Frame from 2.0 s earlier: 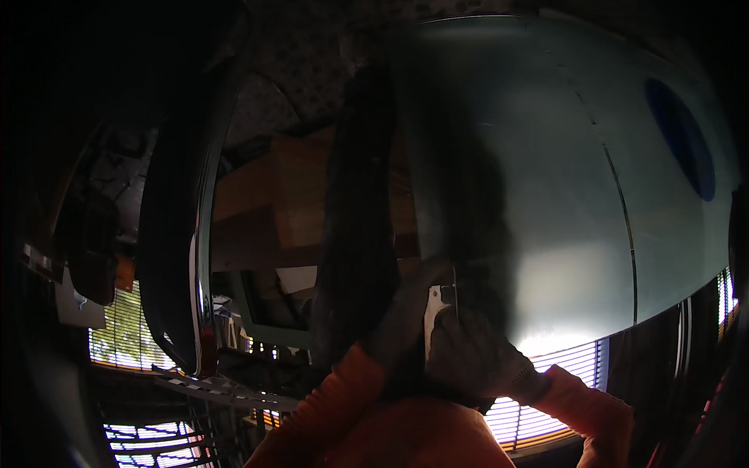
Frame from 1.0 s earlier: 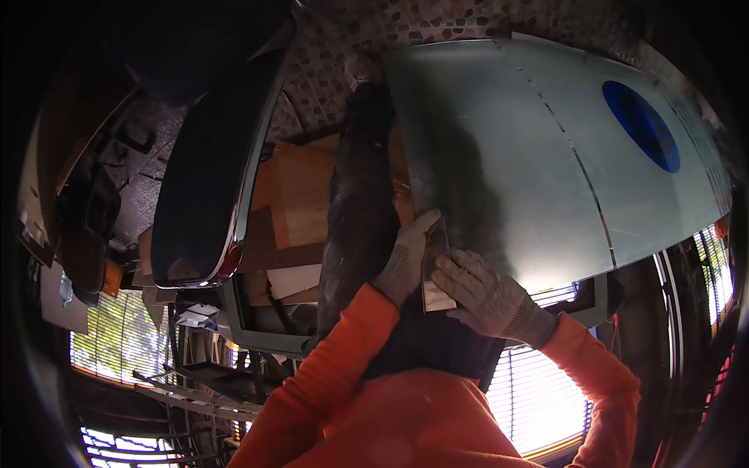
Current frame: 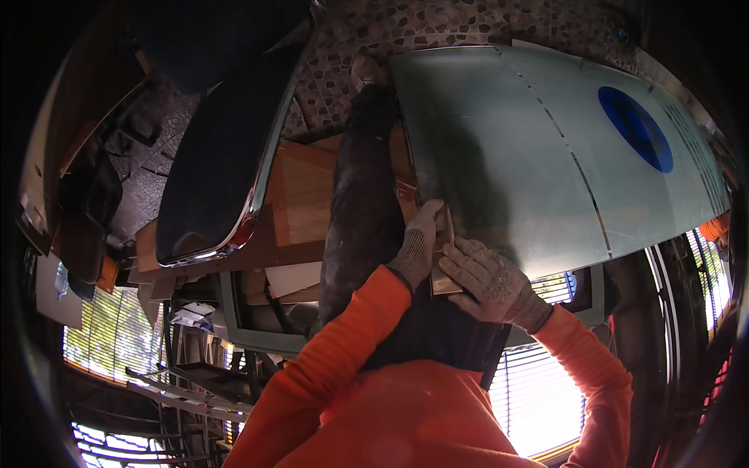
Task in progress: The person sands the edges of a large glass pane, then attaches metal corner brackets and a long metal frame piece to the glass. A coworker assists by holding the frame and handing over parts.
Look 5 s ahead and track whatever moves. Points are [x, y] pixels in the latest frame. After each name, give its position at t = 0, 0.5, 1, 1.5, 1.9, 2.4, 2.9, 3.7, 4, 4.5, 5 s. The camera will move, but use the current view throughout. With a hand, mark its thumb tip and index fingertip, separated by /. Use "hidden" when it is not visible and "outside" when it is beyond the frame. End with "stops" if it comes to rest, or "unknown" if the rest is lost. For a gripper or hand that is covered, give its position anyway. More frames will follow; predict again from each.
left hand: [437, 200]/[447, 211] [445, 201]/[444, 212] [442, 201]/[441, 208] [449, 214]/[435, 201] [442, 215]/[432, 204] [438, 218]/[439, 206] [442, 222]/[441, 208] [444, 225]/[441, 206] [436, 257]/[422, 258] [438, 266]/[435, 269] [437, 264]/[436, 266]
right hand: [455, 294]/[447, 260] [455, 292]/[441, 269] [452, 298]/[444, 258] [448, 295]/[445, 258] [446, 298]/[442, 262] [455, 301]/[446, 265] [459, 303]/[454, 272] [462, 299]/[451, 273] [465, 298]/[447, 278] [459, 293]/[447, 279] [456, 299]/[454, 270]

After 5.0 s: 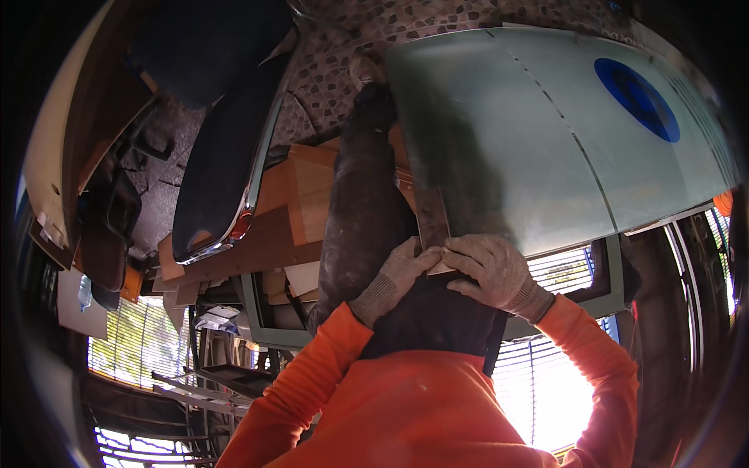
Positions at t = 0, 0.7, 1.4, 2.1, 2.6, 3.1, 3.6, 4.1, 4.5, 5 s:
large frosted glass pane with round logo: [555, 143] [560, 138] [573, 129] [563, 116] [542, 102] [544, 79] [545, 61] [537, 73] [543, 84] [547, 83]
metal corner bracket: [434, 228] [429, 229] [418, 231] [388, 222] [359, 221] [367, 215] [341, 176] [334, 201] [339, 211] [355, 214]
left hand: [435, 249]/[436, 251] [430, 240]/[436, 246] [418, 224]/[422, 235] [388, 207]/[376, 227] [356, 203]/[353, 211] [368, 196]/[376, 193] [361, 144]/[356, 157] [349, 164]/[346, 175] [341, 183]/[343, 192] [365, 183]/[363, 197]
right hand: [455, 282]/[450, 252] [620, 217]/[636, 226] [589, 207]/[583, 176] [422, 118]/[421, 108] [378, 104]/[377, 95] [381, 82]/[383, 74] [395, 69]/[396, 63] [391, 76]/[392, 71] [388, 82]/[390, 78] [385, 82]/[387, 79]

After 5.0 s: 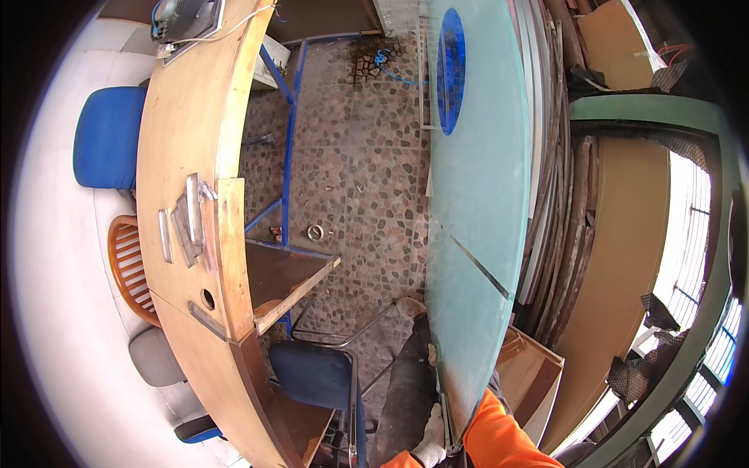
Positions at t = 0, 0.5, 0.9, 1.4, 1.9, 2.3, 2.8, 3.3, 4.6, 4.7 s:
large frosted glass pane with round logo: [474, 170] [478, 183] [461, 192] [475, 214] [476, 199] [463, 192] [477, 183] [531, 240] [502, 396] [484, 405]
metal corner bracket: [448, 421] [446, 429] [441, 424] [434, 429] [435, 420] [408, 379] [418, 375] [443, 412] [461, 407] [460, 409]
right hand: [411, 333]/[414, 327] [410, 337]/[414, 332] [417, 341]/[421, 337] [445, 337]/[440, 335] [425, 425]/[451, 394] [427, 425]/[457, 398] [437, 424]/[462, 396] [439, 425]/[462, 400] [456, 416]/[473, 419] [454, 420]/[471, 422]

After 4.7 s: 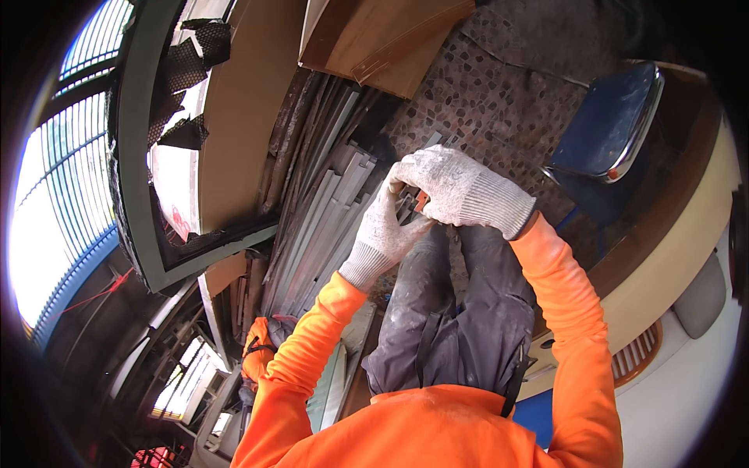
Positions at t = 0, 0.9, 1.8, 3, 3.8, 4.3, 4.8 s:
large frosted glass pane with round logo: [369, 263] [418, 227] [412, 218] [372, 218] [360, 243] [349, 243] [341, 249]
metal corner bracket: [412, 199] [412, 178] [381, 178] [388, 176] [438, 183] [419, 179] [410, 172]
left hand: [433, 218]/[403, 168] [414, 197]/[391, 160] [386, 191]/[357, 162] [399, 203]/[362, 167] [436, 209]/[402, 176] [435, 208]/[401, 174] [420, 197]/[388, 165]
right hand: [421, 201]/[402, 183] [440, 175]/[442, 148] [418, 179]/[412, 180] [406, 183]/[415, 169] [444, 170]/[440, 165] [428, 198]/[412, 140] [410, 186]/[398, 154]

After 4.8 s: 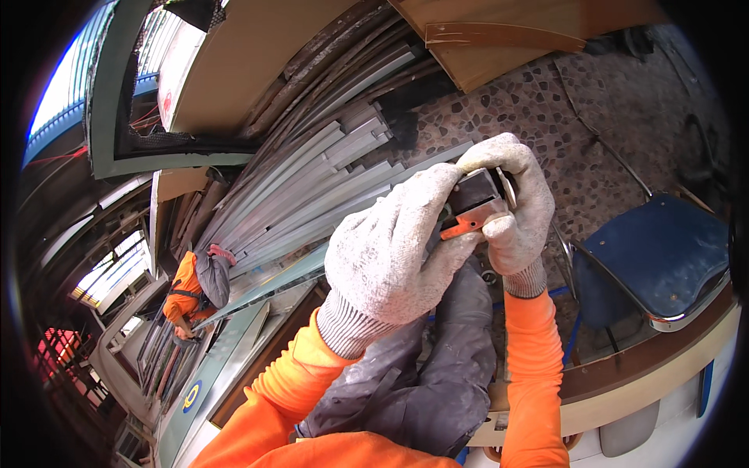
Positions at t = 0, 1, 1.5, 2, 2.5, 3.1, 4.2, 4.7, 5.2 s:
large frosted glass pane with round logo: [298, 271] [290, 273] [294, 284] [299, 289] [298, 291] [405, 234] [432, 256] [446, 260] [423, 276]
metal corner bracket: [475, 201] [473, 197] [471, 199] [472, 197] [472, 181] [455, 190] [431, 181] [438, 187] [423, 161]
left hand: [464, 245]/[449, 170] [460, 237]/[432, 171] [454, 229]/[432, 177] [467, 221]/[432, 172] [454, 208]/[423, 165] [449, 224]/[419, 170] [413, 209]/[385, 175] [417, 210]/[380, 160] [408, 184]/[379, 155]
right hand: [468, 227]/[469, 160] [478, 225]/[463, 154] [475, 221]/[464, 158] [497, 214]/[466, 154] [524, 162]/[515, 143] [460, 209]/[476, 150] [475, 203]/[464, 164] [489, 181]/[493, 158] [459, 189]/[450, 173]

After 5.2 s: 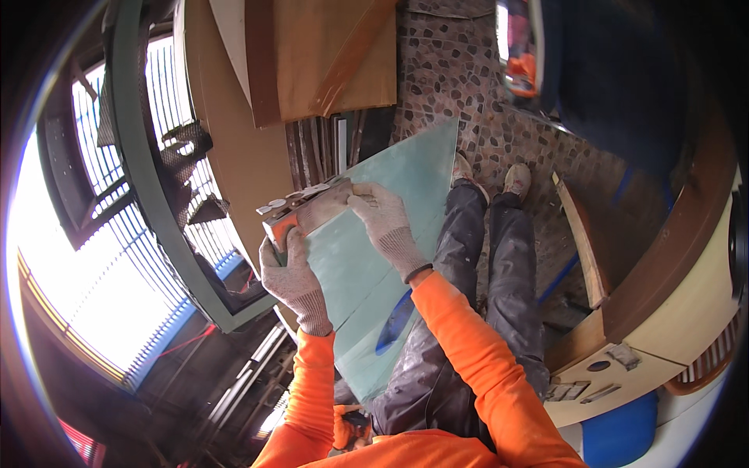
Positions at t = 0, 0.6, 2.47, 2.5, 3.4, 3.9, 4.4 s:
large frosted glass pane with round logo: [380, 263] [382, 253] [371, 255] [372, 253] [317, 294] [337, 297] [344, 301]
metal corner bracket: [307, 211] [291, 216] [342, 221] [344, 221] [363, 238] [400, 230] [411, 233]
left hand: [293, 231]/[282, 229] [268, 237]/[272, 243] [341, 246]/[312, 242] [343, 246]/[313, 243] [388, 251]/[350, 237] [428, 271]/[386, 244] [425, 285]/[392, 242]
right hand: [352, 198]/[350, 192] [339, 203]/[361, 183] [380, 206]/[365, 162] [378, 203]/[364, 161] [376, 232]/[323, 210] [417, 242]/[373, 212] [439, 245]/[395, 213]

